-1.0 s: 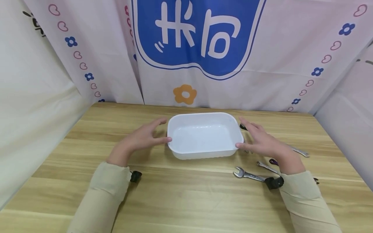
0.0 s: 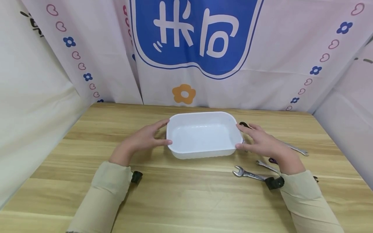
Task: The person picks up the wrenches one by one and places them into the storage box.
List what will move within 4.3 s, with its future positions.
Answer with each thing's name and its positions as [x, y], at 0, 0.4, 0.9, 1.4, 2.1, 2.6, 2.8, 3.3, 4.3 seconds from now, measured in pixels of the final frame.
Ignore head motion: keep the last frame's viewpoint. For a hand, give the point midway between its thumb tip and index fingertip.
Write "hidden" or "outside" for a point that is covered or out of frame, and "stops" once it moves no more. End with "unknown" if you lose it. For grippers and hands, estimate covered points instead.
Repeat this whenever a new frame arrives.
white plastic storage box: [205, 135] [202, 136] [195, 140] [189, 143] [188, 146] [186, 148] stops
left hand: [167, 130] [164, 131] [157, 133] [152, 136] [151, 139] stops
right hand: [230, 134] [228, 138] [225, 144] [221, 148] [221, 150] [220, 153] [220, 153] [236, 148] [245, 175]

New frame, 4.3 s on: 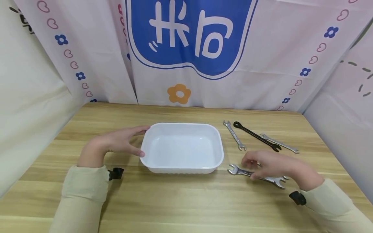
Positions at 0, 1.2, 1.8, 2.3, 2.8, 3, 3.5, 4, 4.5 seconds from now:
large silver open-end wrench: [256, 176] [256, 178] [257, 176] [257, 170] [256, 167] [260, 161] [261, 149] [246, 140] [228, 138]
right hand: [240, 173] [246, 176] [247, 176] [243, 171] [241, 168] [243, 162] [245, 149] [230, 142] [213, 139]

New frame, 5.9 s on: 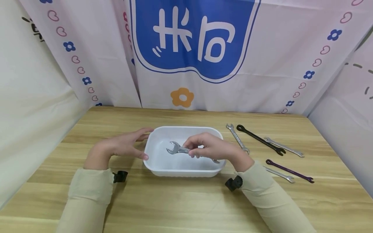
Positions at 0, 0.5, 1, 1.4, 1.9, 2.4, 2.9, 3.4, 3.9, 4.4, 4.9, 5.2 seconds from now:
large silver open-end wrench: [194, 153] [193, 157] [192, 159] [192, 163] [193, 165] stops
right hand: [181, 154] [181, 158] [180, 159] [181, 162] [183, 164] [184, 165] [185, 163] [192, 157] [212, 147] [240, 142] [255, 148] [258, 152]

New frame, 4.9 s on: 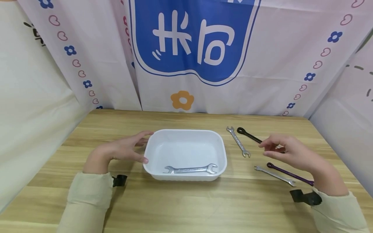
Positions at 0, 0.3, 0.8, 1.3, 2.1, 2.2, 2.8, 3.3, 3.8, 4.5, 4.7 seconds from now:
small silver open-end wrench: [275, 175] [275, 175] [275, 175] [275, 175] [274, 178] [274, 178] [274, 179] [273, 176] [272, 173] [270, 169] [267, 167]
right hand: [256, 151] [258, 155] [259, 162] [259, 168] [257, 176] [258, 176] [260, 177] [258, 175] [255, 170] [251, 163] [248, 162]

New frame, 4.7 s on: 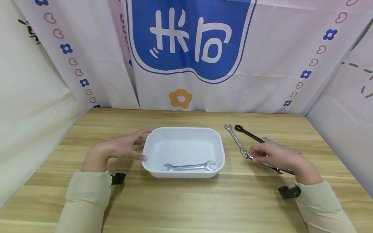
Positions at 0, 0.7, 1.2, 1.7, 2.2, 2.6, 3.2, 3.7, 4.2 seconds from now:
small silver open-end wrench: [265, 164] [257, 160] [251, 152] [238, 145] [219, 145] [205, 144] [198, 151] [196, 154] [196, 155]
right hand: [246, 159] [239, 156] [233, 150] [221, 144] [202, 144] [188, 144] [181, 151] [181, 154] [180, 156]

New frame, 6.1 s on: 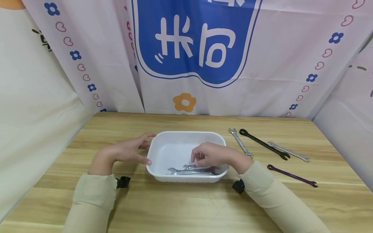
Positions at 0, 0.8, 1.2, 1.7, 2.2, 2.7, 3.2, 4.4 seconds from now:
right hand: [190, 165] [206, 159] [226, 154] [258, 148] [275, 151] [278, 157] [277, 166] [278, 171]

